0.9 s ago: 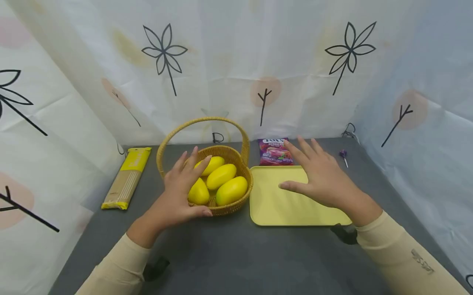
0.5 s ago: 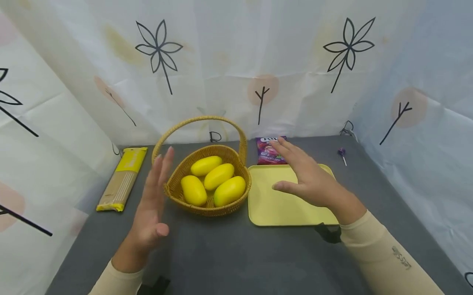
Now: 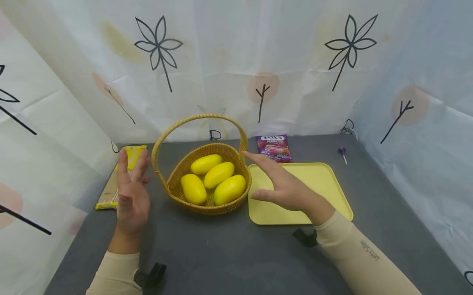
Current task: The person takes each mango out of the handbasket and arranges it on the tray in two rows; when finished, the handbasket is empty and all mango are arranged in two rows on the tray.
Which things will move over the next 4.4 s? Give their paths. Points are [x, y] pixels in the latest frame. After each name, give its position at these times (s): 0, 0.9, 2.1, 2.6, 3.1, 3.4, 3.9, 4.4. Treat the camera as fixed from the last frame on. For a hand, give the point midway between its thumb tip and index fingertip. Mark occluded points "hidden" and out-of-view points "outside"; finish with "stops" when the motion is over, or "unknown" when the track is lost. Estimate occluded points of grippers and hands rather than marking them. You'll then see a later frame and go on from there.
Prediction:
yellow mango: [230, 189] [230, 189] [213, 194] [220, 179] [236, 173] [249, 169] [271, 159] [279, 162]
left hand: [122, 169] [172, 179] [176, 183] [177, 183] unknown
right hand: [245, 172] [214, 185] [212, 194] [218, 182] [230, 176] [244, 171] [265, 160] [274, 162]

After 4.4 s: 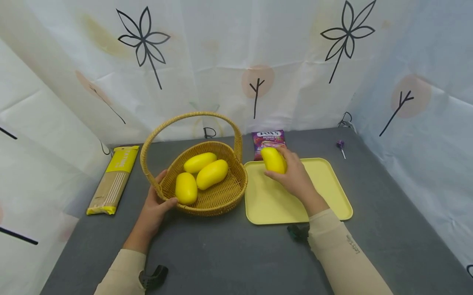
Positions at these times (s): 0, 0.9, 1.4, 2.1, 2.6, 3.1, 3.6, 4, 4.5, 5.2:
yellow mango: [274, 161] [278, 173] stops
right hand: [270, 160] [277, 166] [277, 164] [283, 149] [281, 142] [262, 150] [227, 174] [199, 187] [184, 184] [180, 186]

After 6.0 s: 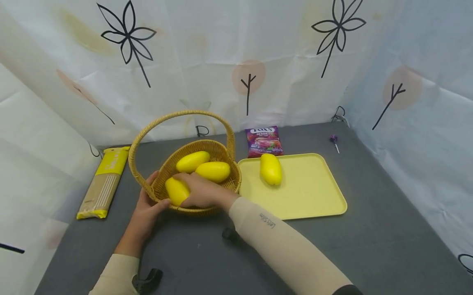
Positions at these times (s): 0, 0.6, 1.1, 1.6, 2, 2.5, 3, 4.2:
yellow mango: [177, 191] [180, 179] [192, 185] [213, 184] [233, 183] [259, 172] [283, 159] [294, 166]
right hand: [174, 190] [176, 180] [192, 184] [214, 186] [235, 184] [261, 173] [285, 159] [298, 166]

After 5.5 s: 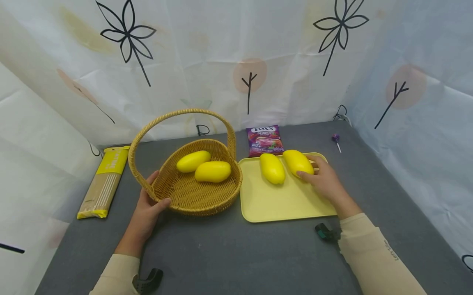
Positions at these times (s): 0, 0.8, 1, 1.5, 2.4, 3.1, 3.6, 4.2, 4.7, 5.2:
yellow mango: [213, 171] [213, 171] [213, 171] [213, 171] [213, 171] [213, 171] [208, 174] [203, 182] [203, 169] [212, 169]
right hand: [301, 164] [309, 154] [314, 149] [308, 145] [236, 187] [202, 169] [202, 177] [202, 181] [204, 173] [212, 171]

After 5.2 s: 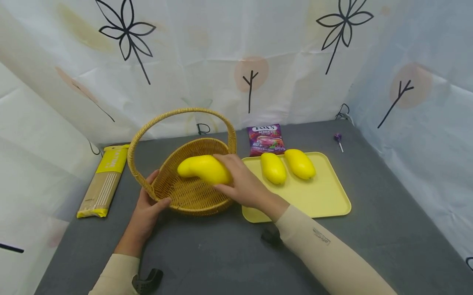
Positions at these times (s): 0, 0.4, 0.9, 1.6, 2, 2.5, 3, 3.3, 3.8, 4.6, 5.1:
yellow mango: [211, 170] [223, 173] [243, 180] [265, 196] [272, 196] [274, 196] stops
right hand: [212, 171] [225, 176] [245, 183] [265, 197] [273, 197] [276, 196] [276, 196] [277, 198] [278, 198] [282, 176] [265, 173]

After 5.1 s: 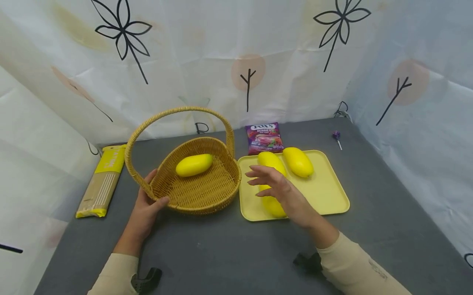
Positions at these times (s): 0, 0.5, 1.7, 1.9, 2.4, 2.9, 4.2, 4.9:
yellow mango: [194, 165] [194, 165] [194, 165] [190, 166] [197, 163] [190, 173] [187, 173] [222, 187]
right hand: [262, 171] [225, 171] [182, 168] [180, 171] [182, 181] [190, 174] [190, 174] [224, 190]

